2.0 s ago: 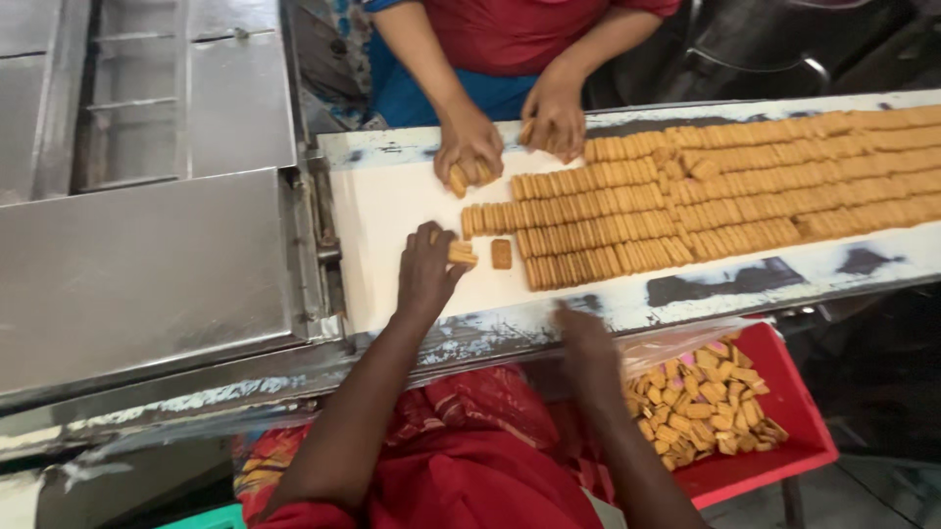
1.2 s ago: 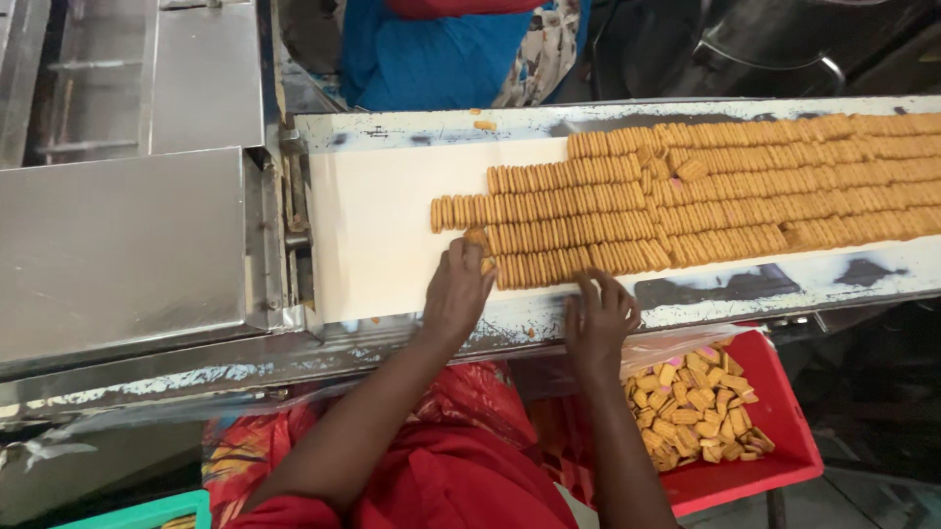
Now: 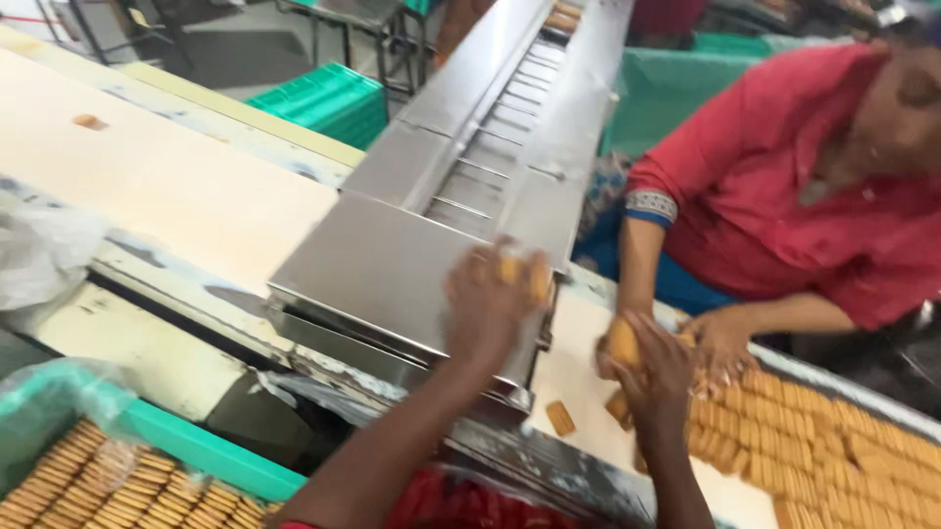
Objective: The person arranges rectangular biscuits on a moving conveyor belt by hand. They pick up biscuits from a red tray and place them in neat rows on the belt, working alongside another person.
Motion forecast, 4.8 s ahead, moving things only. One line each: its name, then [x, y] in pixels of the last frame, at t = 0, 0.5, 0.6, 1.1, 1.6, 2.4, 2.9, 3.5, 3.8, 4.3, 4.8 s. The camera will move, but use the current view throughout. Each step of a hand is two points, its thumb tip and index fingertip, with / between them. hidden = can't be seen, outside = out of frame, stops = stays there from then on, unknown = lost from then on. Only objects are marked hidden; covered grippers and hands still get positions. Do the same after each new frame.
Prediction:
stack of biscuits: [522, 275] [436, 192] [470, 192] [510, 148] hidden hidden hidden hidden hidden hidden hidden
stack of biscuits: [623, 342] [461, 171] [468, 159] hidden hidden hidden hidden hidden hidden hidden hidden
stack of biscuits: hidden hidden hidden [677, 396] [677, 396] [648, 392] [628, 399] [617, 401] [609, 401] [613, 401] [458, 229]
stack of biscuits: hidden hidden hidden [713, 417] [713, 417] [690, 415] [668, 413] [653, 416] [645, 420] [644, 418] [534, 229]
left hand: [540, 306]/[515, 257] [439, 214]/[442, 180] [461, 203]/[471, 174] [586, 435]/[621, 398] [577, 423]/[595, 388] [599, 400]/[618, 355] [592, 415]/[609, 374] [593, 441]/[598, 372] [564, 407]/[597, 369] [600, 421]/[611, 381] [483, 255]/[475, 209]
right hand: [605, 366]/[630, 327] [464, 161]/[473, 138] [485, 163]/[490, 144] [725, 387]/[730, 365] [597, 430]/[618, 416] [680, 441]/[712, 409] [664, 441]/[684, 409] [636, 444]/[662, 403] [635, 451]/[657, 411] [635, 457]/[658, 422] [526, 251]/[538, 216]

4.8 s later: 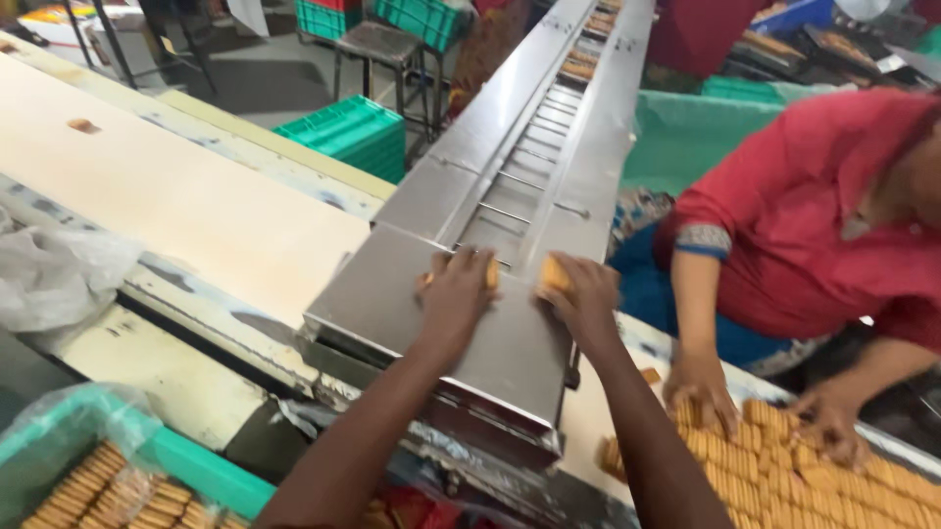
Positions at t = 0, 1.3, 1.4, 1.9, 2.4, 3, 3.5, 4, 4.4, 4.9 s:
stack of biscuits: hidden [772, 516] [772, 516] [724, 504] [675, 488] [616, 408] [457, 236] [562, 195] [562, 195] hidden
stack of biscuits: hidden outside outside outside [745, 517] [684, 439] [491, 213] [588, 168] hidden hidden
stack of biscuits: hidden hidden hidden hidden hidden hidden hidden [722, 419] [680, 464] [643, 446]
stack of biscuits: hidden hidden hidden hidden hidden hidden hidden [784, 440] [741, 493] [704, 466]
left hand: [505, 299]/[499, 254] [691, 498]/[690, 448] [673, 497]/[668, 437] [685, 520]/[699, 474] [647, 503]/[661, 456] [602, 417]/[617, 373] [468, 263]/[466, 223] [603, 335]/[608, 302] [621, 480]/[632, 457] [622, 470]/[616, 421]
right hand: [546, 296]/[560, 262] outside/[624, 508] outside/[679, 528] outside/[744, 492] outside/[738, 498] [652, 458]/[678, 423] [493, 219]/[501, 187] [565, 444]/[577, 399] [691, 513]/[718, 468] [688, 497]/[706, 459]

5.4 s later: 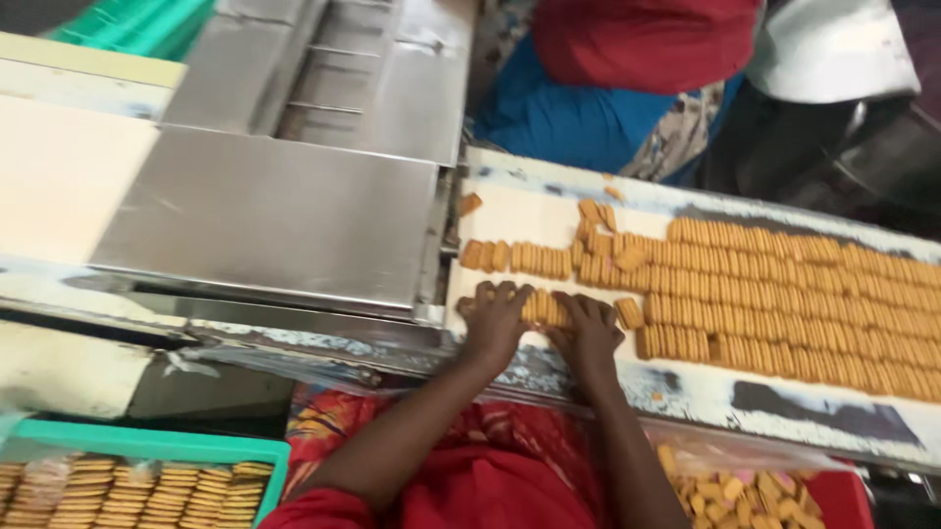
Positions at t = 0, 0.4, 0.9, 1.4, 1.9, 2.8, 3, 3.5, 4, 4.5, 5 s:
stack of biscuits: [522, 306] [315, 195] [317, 101] [376, 57] hidden hidden hidden hidden hidden hidden hidden
stack of biscuits: [556, 310] [435, 177] [288, 50] [394, 18] hidden hidden hidden hidden hidden hidden hidden
stack of biscuits: hidden hidden hidden [655, 333] [655, 333] [587, 330] [558, 329] [331, 183] [340, 115] [385, 50] hidden
stack of biscuits: hidden hidden hidden [693, 335] [688, 337] [638, 343] [584, 334] [391, 154] [310, 62] [403, 12] hidden
stack of biscuits: hidden hidden hidden hidden hidden hidden hidden hidden hidden [612, 307] [564, 312]
stack of biscuits: hidden hidden hidden hidden hidden hidden hidden hidden hidden [671, 317] [612, 318]
left hand: [537, 326]/[533, 283] [355, 215]/[331, 162] [321, 125]/[321, 88] [542, 331]/[555, 303] [575, 340]/[574, 306] [563, 352]/[576, 307] [559, 358]/[564, 314] [378, 219]/[361, 156] [342, 130]/[349, 84] [558, 342]/[557, 315] [554, 339]/[552, 289]
right hand: [545, 330]/[557, 294] [447, 208]/[455, 165] [330, 63]/[330, 29] [528, 346]/[532, 325] [690, 358]/[691, 336] [640, 371]/[653, 326] [569, 361]/[580, 320] [415, 186]/[408, 135] [352, 103]/[361, 64] [568, 350]/[588, 319] [612, 337]/[628, 299]

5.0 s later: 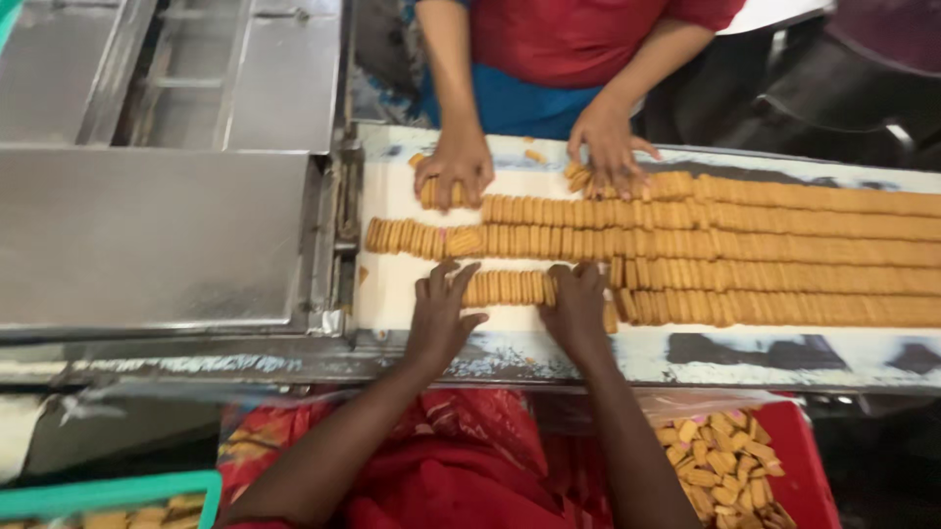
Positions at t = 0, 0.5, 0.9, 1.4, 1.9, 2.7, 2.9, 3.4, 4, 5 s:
stack of biscuits: [488, 288] [428, 292] [113, 173] [154, 67] outside hidden hidden hidden hidden hidden
stack of biscuits: [535, 288] [470, 299] [245, 116] [184, 21] hidden hidden hidden hidden hidden hidden
stack of biscuits: hidden hidden hidden hidden [610, 293] [597, 295] [593, 294] [479, 312] [469, 300] [460, 303]
stack of biscuits: hidden hidden hidden hidden [673, 291] [660, 294] [656, 293] [530, 319] [487, 307] [484, 308]
left hand: [482, 318]/[472, 266] [459, 313]/[456, 268] [172, 189]/[118, 132] [215, 82]/[199, 44] [459, 318]/[463, 276] [563, 318]/[560, 281] [563, 330]/[558, 277] [443, 322]/[460, 280] [468, 318]/[488, 259] [445, 319]/[466, 264]
right hand: [542, 306]/[553, 266] [472, 320]/[481, 279] [251, 146]/[239, 95] [195, 83]/[191, 37] [496, 363]/[475, 314] [639, 326]/[645, 288] [673, 316]/[670, 280] [534, 343]/[547, 293] [500, 331]/[509, 291] [485, 331]/[497, 291]

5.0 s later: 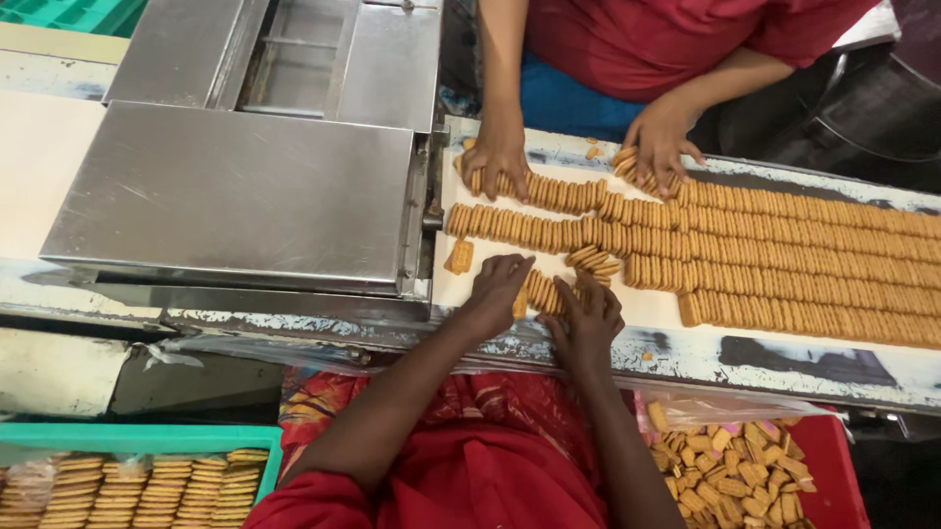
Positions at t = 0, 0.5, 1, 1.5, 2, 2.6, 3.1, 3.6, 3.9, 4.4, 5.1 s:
stack of biscuits: [523, 291] [531, 296] [517, 285] [512, 262] [524, 271] [195, 132] [312, 53] [337, 7] hidden hidden hidden
stack of biscuits: [553, 297] [557, 302] [603, 318] [606, 314] [611, 326] [297, 67] outside hidden hidden hidden hidden
stack of biscuits: hidden hidden hidden hidden hidden hidden hidden hidden hidden [623, 306] [563, 299]
stack of biscuits: hidden hidden hidden hidden hidden hidden hidden hidden [663, 309] [666, 308] [595, 305]
left hand: [501, 306]/[527, 257] [533, 320]/[543, 280] [534, 307]/[547, 276] [536, 290]/[545, 253] [560, 304]/[570, 259] [262, 161]/[225, 105] [338, 90]/[339, 40] [553, 308]/[531, 270] [540, 295]/[533, 270] [616, 333]/[616, 283] [562, 327]/[564, 279]
right hand: [540, 322]/[557, 284] [539, 324]/[553, 284] [586, 333]/[609, 300] [587, 331]/[613, 298] [596, 345]/[621, 313] [306, 103]/[300, 59] [341, 187]/[348, 126] [590, 335]/[600, 306] [545, 313]/[572, 298] [638, 328]/[663, 303] [583, 334]/[596, 290]

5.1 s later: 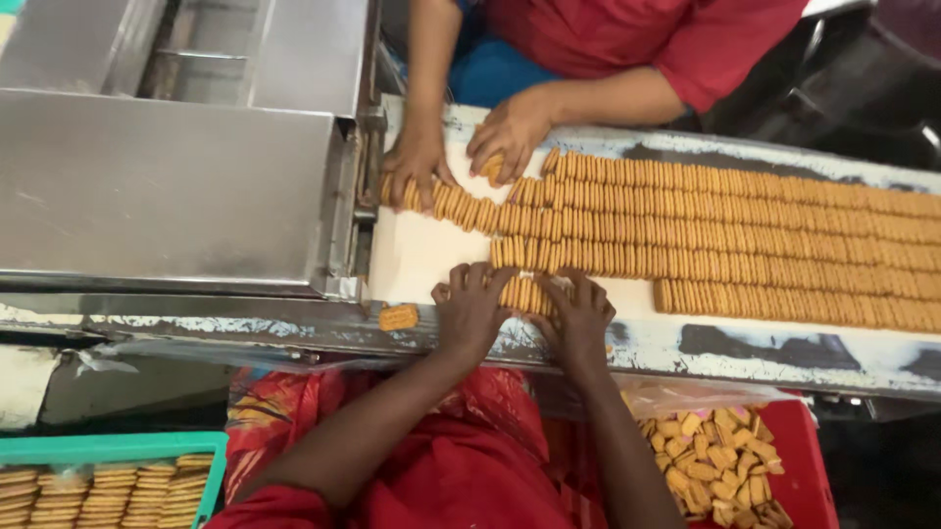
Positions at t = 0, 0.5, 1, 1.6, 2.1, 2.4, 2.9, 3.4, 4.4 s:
stack of biscuits: [510, 292] [269, 155] [210, 47] outside hidden hidden hidden hidden hidden
stack of biscuits: [543, 297] [382, 171] outside hidden hidden hidden hidden hidden hidden
stack of biscuits: hidden hidden hidden [496, 262] [511, 274] [484, 282] [29, 166] [143, 48] outside
stack of biscuits: hidden hidden hidden [568, 269] [546, 279] [519, 295] [315, 125] [179, 6] outside
left hand: [511, 321]/[511, 271] [299, 189]/[277, 131] [221, 66]/[221, 26] [504, 308]/[505, 279] [507, 302]/[504, 254] [504, 298]/[505, 260] [255, 181]/[225, 120] [247, 89]/[241, 51] outside
right hand: [533, 326]/[544, 282] [384, 203]/[386, 151] [221, 22]/outside [552, 317]/[570, 277] [530, 305]/[549, 261] [522, 310]/[537, 268] [371, 157]/[370, 106] [245, 36]/outside [272, 163]/[254, 125]

